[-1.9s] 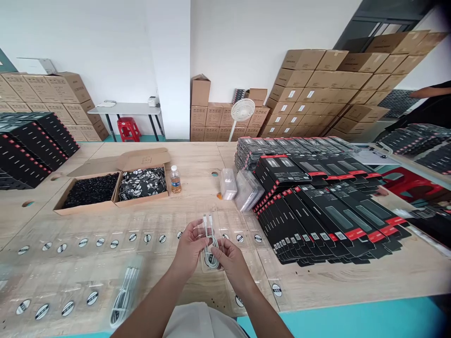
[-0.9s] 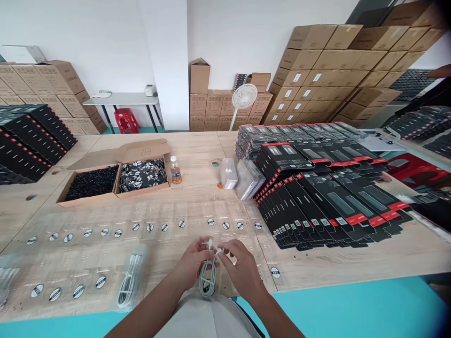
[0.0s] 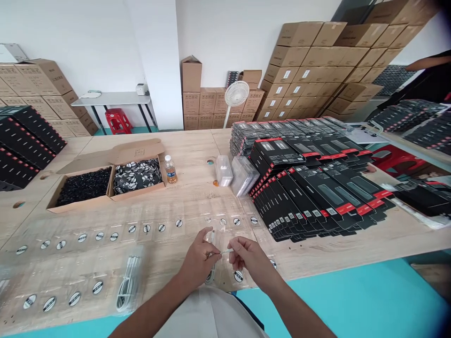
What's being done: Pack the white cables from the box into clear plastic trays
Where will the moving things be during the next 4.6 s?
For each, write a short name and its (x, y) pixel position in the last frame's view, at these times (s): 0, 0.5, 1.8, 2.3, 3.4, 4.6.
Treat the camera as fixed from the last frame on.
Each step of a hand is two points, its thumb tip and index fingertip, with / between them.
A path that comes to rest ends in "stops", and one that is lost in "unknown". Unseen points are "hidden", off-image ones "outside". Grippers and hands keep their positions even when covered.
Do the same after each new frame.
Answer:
coiled white cable: (211, 261) (213, 271) (214, 248) (210, 245) (204, 245) (120, 283)
clear plastic tray: (210, 262) (212, 271) (214, 247) (210, 244) (204, 243) (120, 281)
stack of clear trays packed with cables: (129, 281) (129, 281) (129, 281) (129, 281) (129, 281) (100, 296)
left hand: (220, 257)/(214, 251) (229, 264)/(229, 267) (219, 234)/(216, 216) (213, 229)/(208, 212) (203, 230)/(201, 213) (121, 276)/(129, 266)
right hand: (230, 239)/(229, 249) (224, 261)/(230, 266) (218, 227)/(211, 216) (216, 226)/(209, 212) (214, 237)/(208, 231) unknown

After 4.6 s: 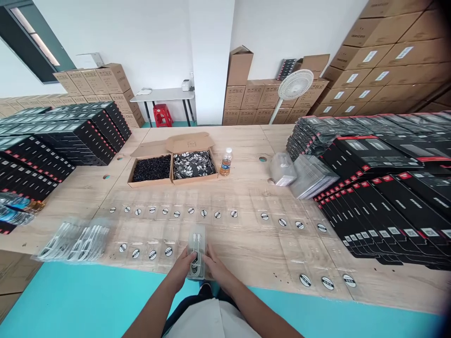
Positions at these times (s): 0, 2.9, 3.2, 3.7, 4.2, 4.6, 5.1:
coiled white cable: (197, 257) hidden (14, 240) hidden hidden hidden hidden
clear plastic tray: (197, 255) hidden (15, 239) hidden hidden hidden hidden
stack of clear trays packed with cables: (197, 262) hidden (12, 243) hidden hidden hidden hidden

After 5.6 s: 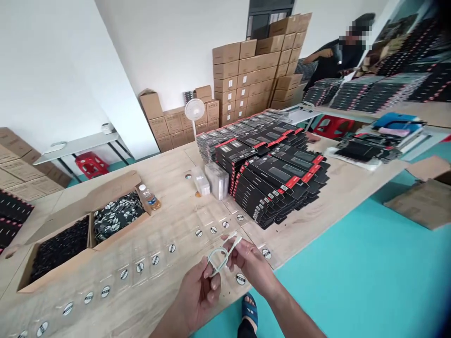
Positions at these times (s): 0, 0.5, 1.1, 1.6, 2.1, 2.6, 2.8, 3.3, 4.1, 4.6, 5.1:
coiled white cable: (221, 257) (180, 249) (177, 265) (181, 255) (194, 246) (193, 243) (192, 241) (182, 251) (174, 252) stops
clear plastic tray: (171, 243) (171, 243) (171, 243) (171, 243) (170, 245) (178, 246) (179, 247) (178, 253) (174, 254) stops
left hand: (207, 256)/(208, 278) (172, 248)/(171, 264) (175, 257)/(176, 276) (170, 259)/(173, 277) (172, 267)/(177, 263) (181, 266)/(187, 256) (165, 242)/(152, 235) (170, 248)/(167, 244) (165, 242)/(166, 247) (165, 241)/(167, 243) (163, 238)/(164, 245)
right hand: (235, 242)/(223, 244) (191, 244)/(186, 245) (175, 252)/(176, 255) (177, 252)/(177, 240) (190, 237)/(192, 244) (184, 247)/(189, 247) (185, 249)/(189, 249) (179, 246)/(181, 253) (175, 252)/(177, 258) (174, 248)/(177, 257) (176, 252)/(177, 257)

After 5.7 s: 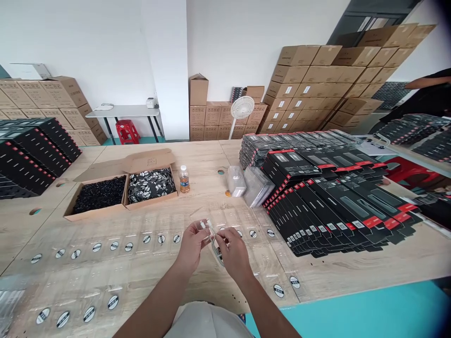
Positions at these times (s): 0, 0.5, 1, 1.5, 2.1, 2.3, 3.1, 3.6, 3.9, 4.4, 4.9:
coiled white cable: (215, 244) (216, 245) (213, 240) (214, 247) (210, 264) (213, 275) (221, 273) (224, 261) (221, 281) (223, 301) (225, 300)
clear plastic tray: (214, 244) (214, 244) (212, 242) (213, 247) (210, 264) (212, 274) (218, 271) (223, 259) (219, 278) (221, 298) (222, 297)
left hand: (212, 228)/(208, 223) (214, 230)/(210, 225) (210, 224)/(207, 223) (207, 223)/(207, 223) (208, 238)/(207, 238) (213, 246)/(212, 247) (223, 264)/(220, 254) (232, 248)/(230, 239) (228, 266)/(227, 253) (238, 301)/(235, 275) (239, 299)/(236, 274)
right hand: (217, 234)/(215, 240) (217, 236)/(218, 243) (219, 242)/(215, 240) (229, 251)/(224, 236) (214, 269)/(211, 252) (214, 267)/(211, 258) (225, 265)/(226, 256) (233, 249)/(237, 228) (234, 257)/(229, 235) (239, 280)/(238, 284) (249, 281)/(254, 297)

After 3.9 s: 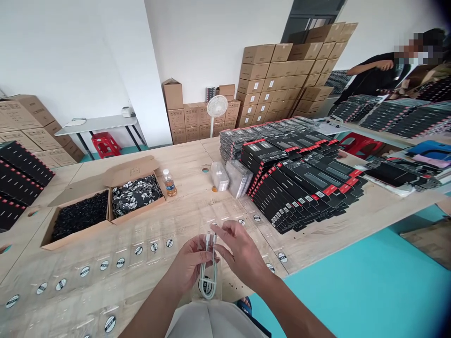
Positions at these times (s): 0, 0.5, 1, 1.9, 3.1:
coiled white cable: (209, 269) (213, 287) (214, 286) (217, 273) (199, 240)
clear plastic tray: (208, 268) (212, 285) (213, 285) (216, 272) (199, 240)
left hand: (214, 254)/(212, 243) (226, 283)/(222, 261) (227, 281)/(223, 260) (222, 262)/(222, 245) (198, 229)/(196, 216)
right hand: (219, 245)/(212, 226) (225, 264)/(225, 268) (233, 263)/(239, 276) (220, 235)/(219, 230) (205, 249)/(204, 235)

